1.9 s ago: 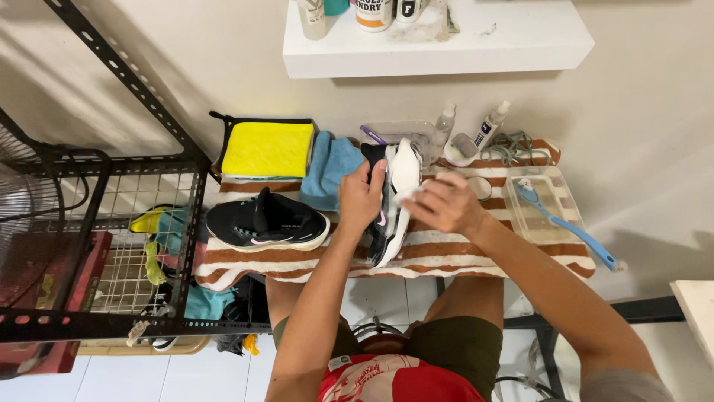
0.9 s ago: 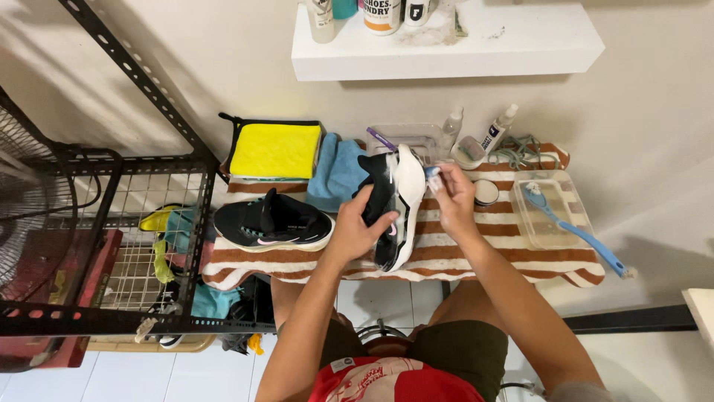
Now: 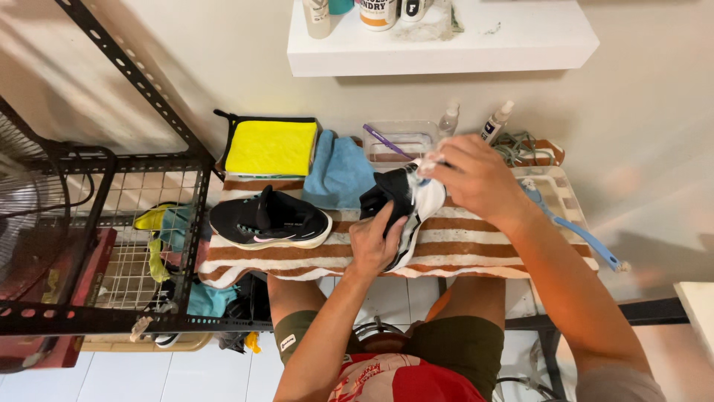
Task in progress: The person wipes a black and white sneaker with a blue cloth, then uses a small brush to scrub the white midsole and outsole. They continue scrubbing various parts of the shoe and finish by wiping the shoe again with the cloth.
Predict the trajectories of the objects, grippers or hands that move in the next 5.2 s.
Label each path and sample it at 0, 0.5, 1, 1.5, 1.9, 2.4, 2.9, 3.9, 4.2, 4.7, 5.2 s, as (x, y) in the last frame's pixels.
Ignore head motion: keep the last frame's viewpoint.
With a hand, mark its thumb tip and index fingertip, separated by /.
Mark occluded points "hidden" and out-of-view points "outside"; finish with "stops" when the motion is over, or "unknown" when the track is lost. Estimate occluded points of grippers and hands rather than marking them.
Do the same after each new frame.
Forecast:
black and white sneaker: (404, 212) (410, 216) (406, 215) (397, 200) (385, 185) (388, 202) (390, 215) (384, 202) (388, 214) (387, 210) (391, 225)
small blue scrub brush: (422, 173) (433, 182) (433, 174) (399, 223) (396, 239) (405, 221) (403, 220) (403, 227) (405, 214) (383, 278) (410, 214)
left hand: (405, 227)/(398, 210) (401, 230)/(400, 218) (394, 231)/(394, 219) (388, 186)/(387, 169) (377, 161)/(369, 147) (383, 176)/(375, 162) (395, 189)/(394, 176) (376, 172)/(373, 162) (384, 179)/(382, 172) (378, 180)/(381, 174) (387, 190)/(389, 186)
right hand: (432, 173)/(426, 178) (445, 177)/(441, 188) (437, 170)/(433, 174) (401, 232)/(405, 233) (399, 248)/(406, 246) (402, 228)/(408, 228) (401, 231)/(406, 230) (401, 233)/(407, 231) (404, 219)/(407, 219) (382, 284)/(383, 283) (407, 221)/(411, 224)

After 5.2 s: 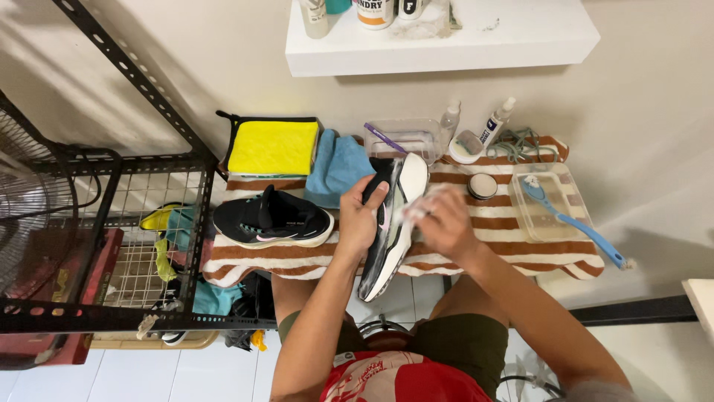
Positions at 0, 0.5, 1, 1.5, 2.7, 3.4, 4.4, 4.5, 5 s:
black and white sneaker: (392, 223) (398, 225) (396, 208) (395, 200) (398, 193) (397, 198) stops
small blue scrub brush: (411, 212) (440, 164) (438, 203) (437, 219) (442, 157) (428, 181) (432, 161) (427, 178) (422, 176)
left hand: (387, 188)/(390, 184) (399, 199)/(400, 193) (353, 182)/(371, 177) (372, 187)/(380, 193) (390, 212)/(381, 212) (382, 210)/(377, 212) stops
right hand: (408, 219)/(411, 222) (449, 168)/(445, 168) (441, 212)/(437, 205) (446, 221)/(449, 217) (442, 158)/(441, 156) (428, 188)/(428, 190) (436, 165)/(435, 165) (427, 185)/(427, 185) (416, 186)/(420, 185)

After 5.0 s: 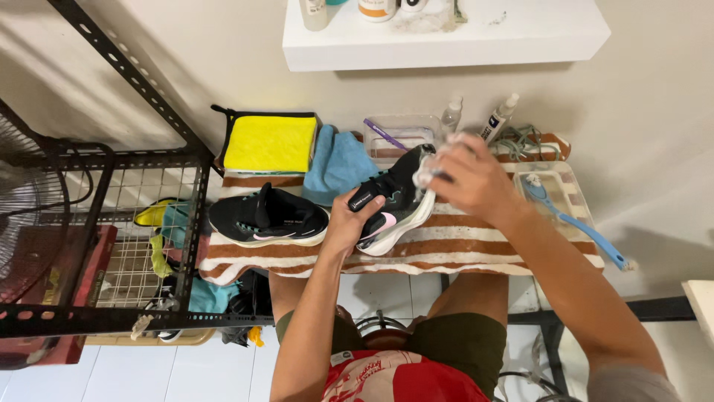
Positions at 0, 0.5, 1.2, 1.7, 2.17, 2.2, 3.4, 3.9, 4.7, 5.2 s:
black and white sneaker: (396, 201) (402, 203) (390, 193) (384, 189) (388, 195) (390, 199) (389, 199) (384, 224) (386, 235) (373, 242)
small blue scrub brush: (426, 175) (435, 165) (409, 209) (386, 257) (409, 214) (419, 199) (487, 190) (477, 211) (544, 185) (513, 181)
left hand: (387, 206)/(379, 207) (390, 206)/(382, 207) (378, 188)/(376, 199) (372, 182)/(370, 195) (378, 191)/(377, 203) (381, 194)/(379, 206) (337, 213)/(354, 211) (352, 233)/(356, 224) (351, 248)/(357, 228) (312, 234)/(347, 249)
right hand: (420, 186)/(423, 184) (440, 168)/(439, 170) (404, 216)/(411, 216) (382, 272)/(389, 273) (405, 224)/(411, 225) (413, 206)/(418, 207) (489, 202)/(488, 196) (482, 224)/(478, 217) (556, 186)/(555, 181) (470, 187)/(470, 176)

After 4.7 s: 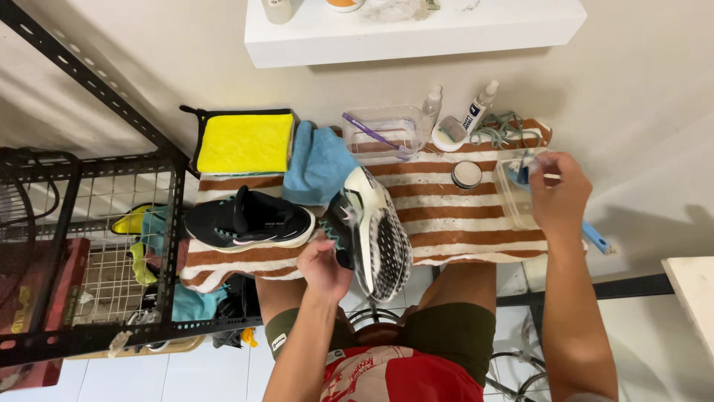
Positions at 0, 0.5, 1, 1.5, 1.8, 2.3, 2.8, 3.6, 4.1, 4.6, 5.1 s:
black and white sneaker: (370, 232) (358, 240) (347, 236) (336, 229) (364, 235) (357, 216) (359, 228) (383, 241) (393, 240) (373, 200) (361, 177)
small blue scrub brush: (527, 174) (496, 171) (468, 169) stops
blue cloth: (317, 163) (317, 163) (317, 163) (394, 204) (388, 202) (434, 216) (387, 207) (438, 200) (473, 189) (404, 231) (388, 260)
left hand: (335, 248)/(341, 227) (294, 237)/(332, 249) (336, 243)/(337, 274) (325, 239)/(325, 270) (378, 242)/(364, 267) (344, 231)/(343, 258) (372, 237)/(354, 264) (378, 235)/(363, 264) (382, 236)/(361, 264) (356, 209)/(353, 244) (356, 197)/(359, 234)
right hand: (539, 173)/(538, 168) (454, 178)/(453, 167) (350, 196)/(353, 174) (424, 173)/(415, 166) (388, 187)/(374, 159) (482, 186)/(480, 158) (385, 217)/(391, 192) (437, 194)/(452, 190) (516, 175)/(503, 181) (383, 292)/(397, 265) (375, 275)/(396, 239)

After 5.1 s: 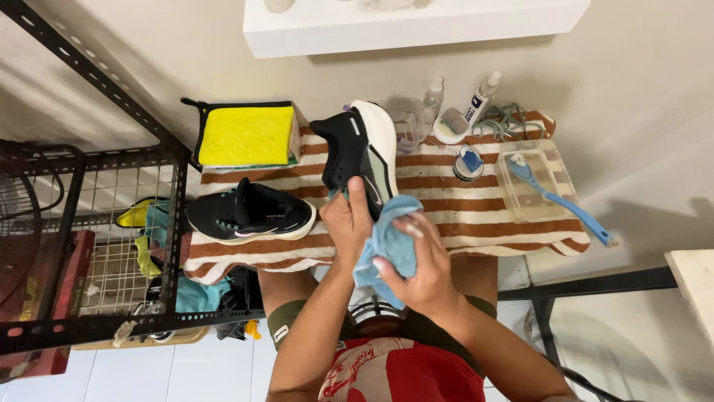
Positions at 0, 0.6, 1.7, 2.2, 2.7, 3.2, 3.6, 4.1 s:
black and white sneaker: (361, 168) (385, 163) (331, 186) (363, 204) (356, 209) (400, 279) (398, 302) (383, 269)
blue cloth: (386, 248) (401, 233) (404, 262) (412, 245) (401, 218) (427, 233) (433, 268) (373, 218)
left hand: (356, 187)/(359, 224) (384, 209)/(372, 243) (282, 189)/(321, 208) (311, 177)/(341, 211) (313, 203)/(333, 226) (413, 253)/(397, 257) (440, 285)/(422, 273) (370, 218)/(372, 203)
right hand: (374, 265)/(396, 229) (395, 212)/(411, 188) (401, 274)/(418, 257) (405, 221)/(422, 200) (390, 226)/(405, 205) (373, 200)/(364, 194) (282, 118)/(257, 101) (357, 229)/(341, 200)

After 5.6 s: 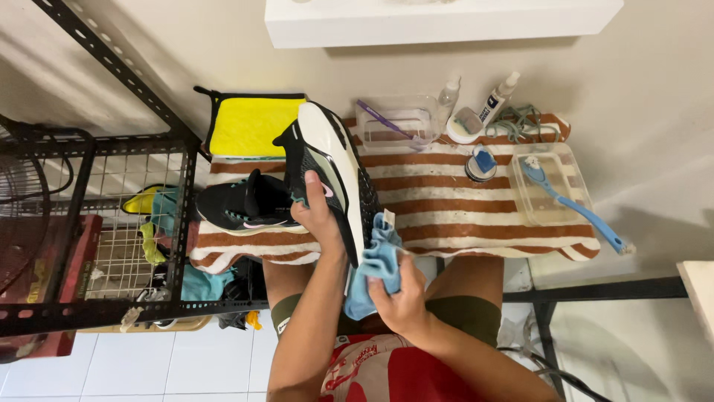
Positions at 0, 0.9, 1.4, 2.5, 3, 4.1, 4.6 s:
black and white sneaker: (329, 181) (336, 188) (354, 202) (380, 243) (359, 210) (357, 198) (362, 198)
blue cloth: (375, 268) (369, 283) (389, 226) (424, 200) (384, 237) (387, 287) (398, 225)
left hand: (310, 183)/(324, 206) (281, 175)/(315, 201) (322, 181)/(347, 209) (352, 219)/(365, 206) (319, 183)/(339, 218) (309, 187)/(355, 162) (318, 187)/(350, 191)
right hand: (373, 281)/(379, 264) (365, 284)/(378, 269) (394, 203)/(397, 200) (409, 141)/(409, 154) (383, 259)/(389, 248) (389, 293)/(397, 270) (393, 239)/(401, 228)

